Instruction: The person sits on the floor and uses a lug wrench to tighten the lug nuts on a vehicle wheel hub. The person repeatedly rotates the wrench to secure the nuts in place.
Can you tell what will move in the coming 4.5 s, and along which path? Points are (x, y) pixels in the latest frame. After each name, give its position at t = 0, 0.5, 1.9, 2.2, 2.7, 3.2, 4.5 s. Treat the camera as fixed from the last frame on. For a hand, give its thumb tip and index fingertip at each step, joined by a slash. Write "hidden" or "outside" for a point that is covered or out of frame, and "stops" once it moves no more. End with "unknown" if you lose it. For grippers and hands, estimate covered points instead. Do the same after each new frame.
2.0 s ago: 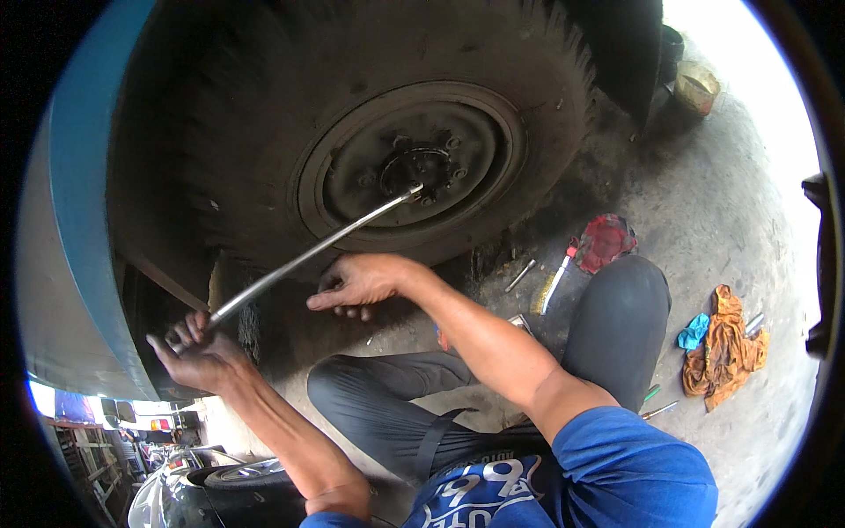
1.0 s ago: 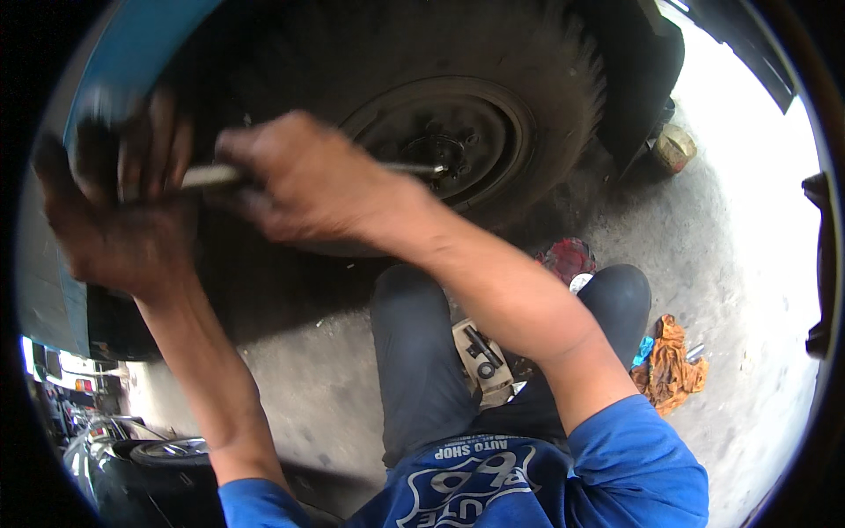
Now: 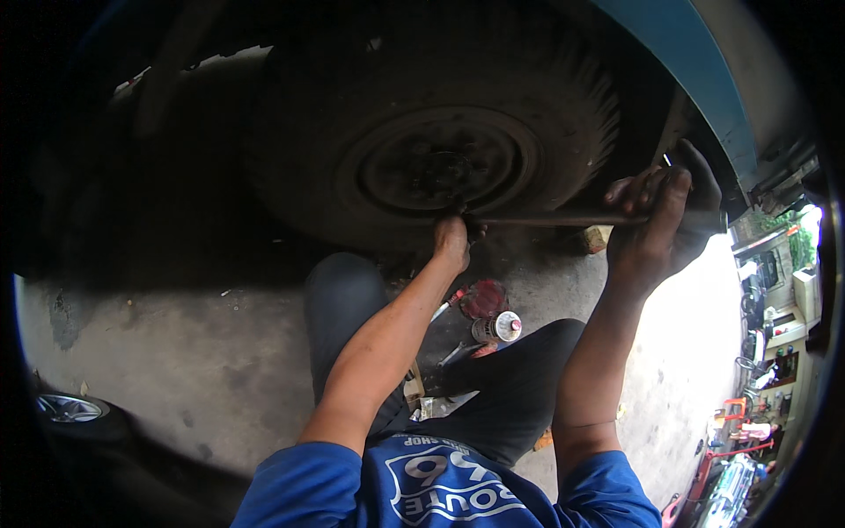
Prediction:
long steel lug wrench: (568, 219) (589, 173) (469, 234) (473, 246) (570, 156) (574, 165) (546, 135)
left hand: (455, 198)/(471, 204) (451, 173)/(461, 170) (449, 177)/(434, 182) (441, 183)/(442, 190) (442, 175)/(455, 173) (447, 173)/(460, 173) (448, 166)/(450, 163)
right hand: (682, 181)/(684, 146) (685, 131)/(679, 125) (493, 269)/(498, 264) (500, 281)/(503, 278) (663, 143)/(658, 131) (669, 151)/(653, 131) (625, 116)/(593, 81)

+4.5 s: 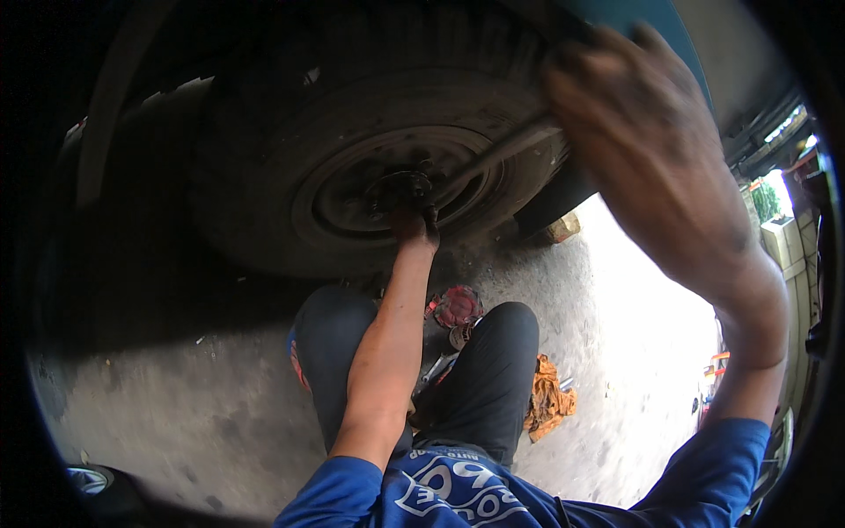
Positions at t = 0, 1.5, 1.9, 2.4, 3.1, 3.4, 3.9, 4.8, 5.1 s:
long steel lug wrench: (508, 148) (499, 212) (419, 253) (518, 215) (516, 156) (530, 167) (449, 248) (529, 178) (424, 160)
left hand: (406, 184)/(408, 181) (399, 204)/(401, 200) (406, 197)/(388, 194) (404, 193)/(412, 188) (406, 182)/(410, 174) (401, 185)/(408, 180) (412, 192)/(407, 191) (408, 188)/(412, 180) (396, 187)/(402, 177)
right hand: (600, 132)/(566, 99) (559, 219)/(571, 206) (438, 293)/(441, 292) (600, 224)/(600, 215) (613, 133)/(594, 107) (625, 144)/(623, 135) (474, 280)/(481, 277) (630, 153)/(616, 132) (595, 117)/(588, 115)

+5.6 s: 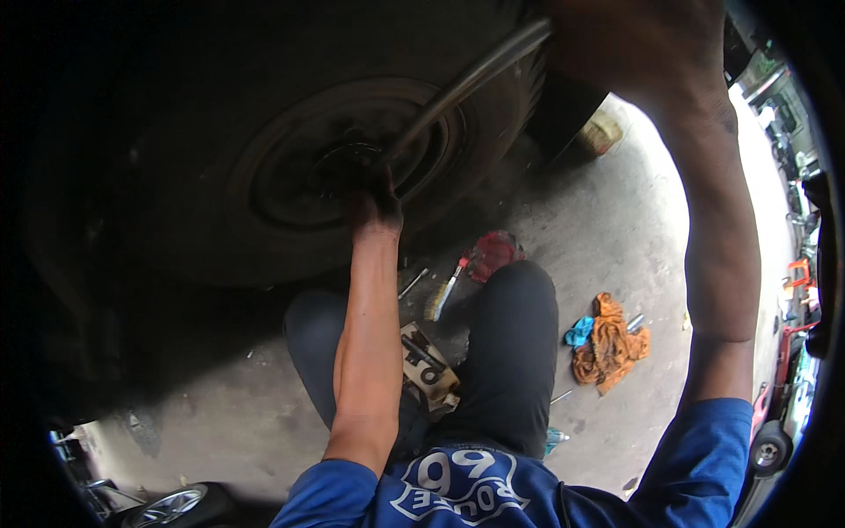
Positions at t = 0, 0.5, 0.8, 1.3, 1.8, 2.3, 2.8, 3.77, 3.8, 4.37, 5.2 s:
long steel lug wrench: (462, 87) (453, 200) (464, 206) (481, 113) (431, 79) (495, 133) (459, 155) (483, 116) (482, 114) (486, 103) (464, 147)
left hand: (346, 156)/(351, 143) (365, 171)/(354, 164) (360, 184)/(356, 176) (349, 164)/(357, 151) (350, 162)/(357, 155) (360, 158)/(359, 150) (361, 163)/(351, 157) (345, 172)/(354, 161) (345, 173)/(353, 161) (349, 159)/(356, 148) (341, 164)/(354, 150)
right hand: outside/(603, 13) (512, 217)/(521, 207) (539, 215)/(544, 209) (628, 49)/(605, 27) outside (603, 95)/(612, 93) (549, 129)/(560, 110) (622, 59)/(612, 44) (622, 42)/(604, 22) (615, 41)/(611, 28) (554, 122)/(559, 113)

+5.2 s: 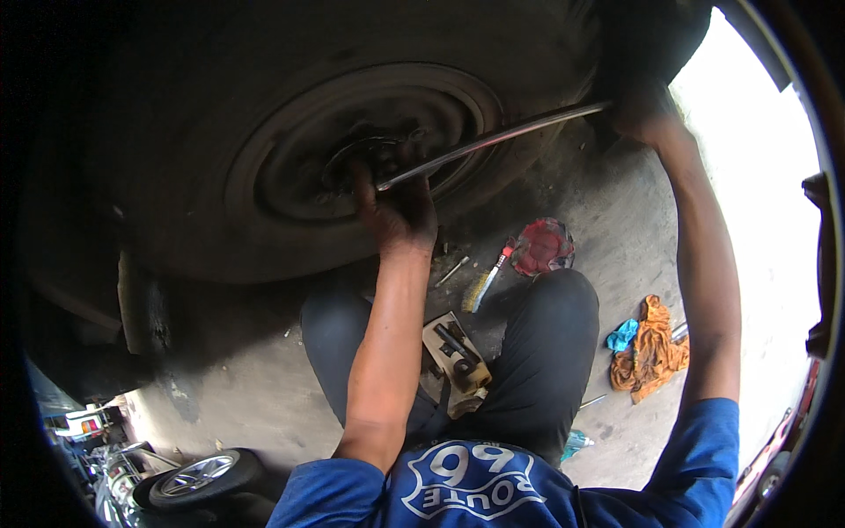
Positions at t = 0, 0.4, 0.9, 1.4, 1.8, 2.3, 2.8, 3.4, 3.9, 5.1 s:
long steel lug wrench: (502, 136) (474, 176) (487, 204) (514, 102) (381, 67) (499, 68) (467, 193) (519, 118) (527, 126) (529, 154)
left hand: (355, 162)/(371, 144) (374, 169)/(375, 162) (365, 183)/(377, 173) (362, 162)/(372, 147) (368, 153)/(374, 135) (357, 148)/(366, 132) (373, 168)/(369, 166) (365, 161)/(376, 146) (365, 153)/(369, 141) (375, 160)/(381, 145)
right hand: (610, 106)/(617, 95) (548, 177)/(563, 156) (566, 217)/(572, 207) (712, 15)/outside unknown

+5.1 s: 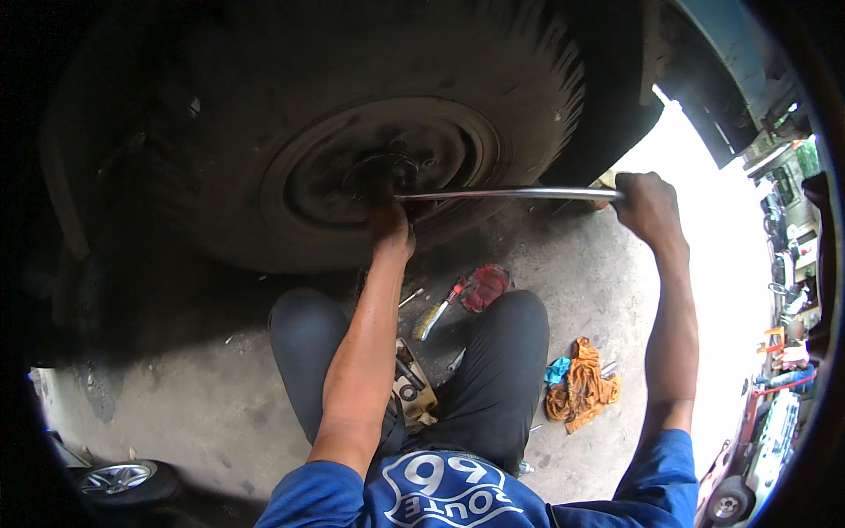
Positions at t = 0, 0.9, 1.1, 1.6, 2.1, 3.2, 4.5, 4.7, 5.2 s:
long steel lug wrench: (515, 193) (488, 197) (450, 232) (511, 202) (505, 130) (481, 208) (496, 108) (528, 130) (524, 154)
left hand: (390, 175)/(393, 166) (389, 184)/(387, 179) (400, 182)/(385, 178) (394, 180)/(397, 172) (386, 174)/(398, 168) (393, 176)/(377, 171) (389, 174)/(397, 171) stops
right hand: (623, 201)/(625, 192) (566, 197)/(571, 180) (490, 260)/(493, 254) (609, 215)/(613, 208) (607, 58)/(570, 41) (547, 216)/(560, 205) (571, 29)/outside (659, 89)/(629, 53) (627, 121)/(631, 111)

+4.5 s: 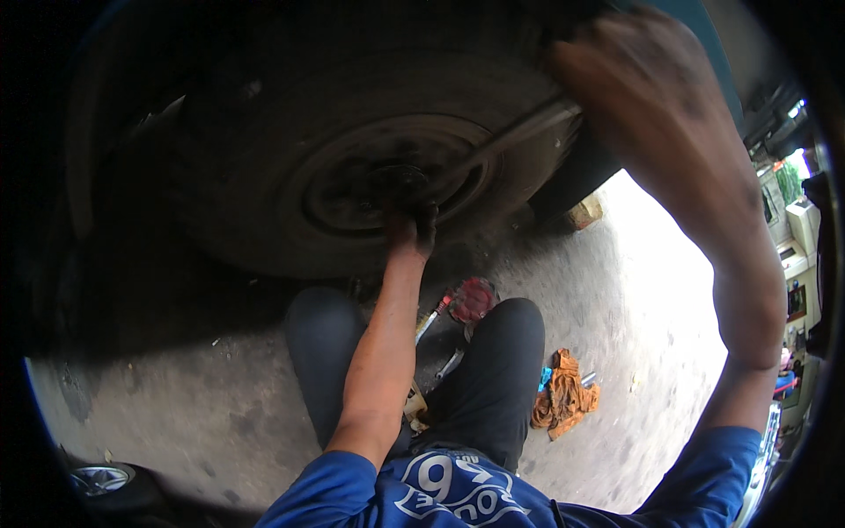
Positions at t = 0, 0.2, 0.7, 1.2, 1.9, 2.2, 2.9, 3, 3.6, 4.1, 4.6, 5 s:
long steel lug wrench: (518, 135) (538, 155) (527, 175) (441, 250) (536, 173) (530, 144) (546, 143) (546, 149) (428, 259) (517, 214) (530, 148) (530, 164)
left hand: (400, 185)/(408, 183) (405, 179)/(414, 177) (402, 184)/(413, 180) (411, 195)/(394, 190) (399, 189)/(411, 184) (399, 185)/(410, 181) (404, 170)/(412, 167) (403, 172)/(411, 168) (408, 192)/(391, 187) (399, 184)/(389, 176) (390, 177)/(401, 173) (406, 181)/(407, 172)
right hand: (601, 87)/(568, 59) (651, 129)/(631, 100) (617, 150)/(621, 142) (456, 292)/(457, 280) (646, 145)/(640, 135) (639, 94)/(616, 77) (627, 99)/(632, 94) (635, 120)/(641, 118) (433, 304)/(433, 293) (610, 230)/(615, 222) (625, 152)/(608, 102) (635, 130)/(639, 136)

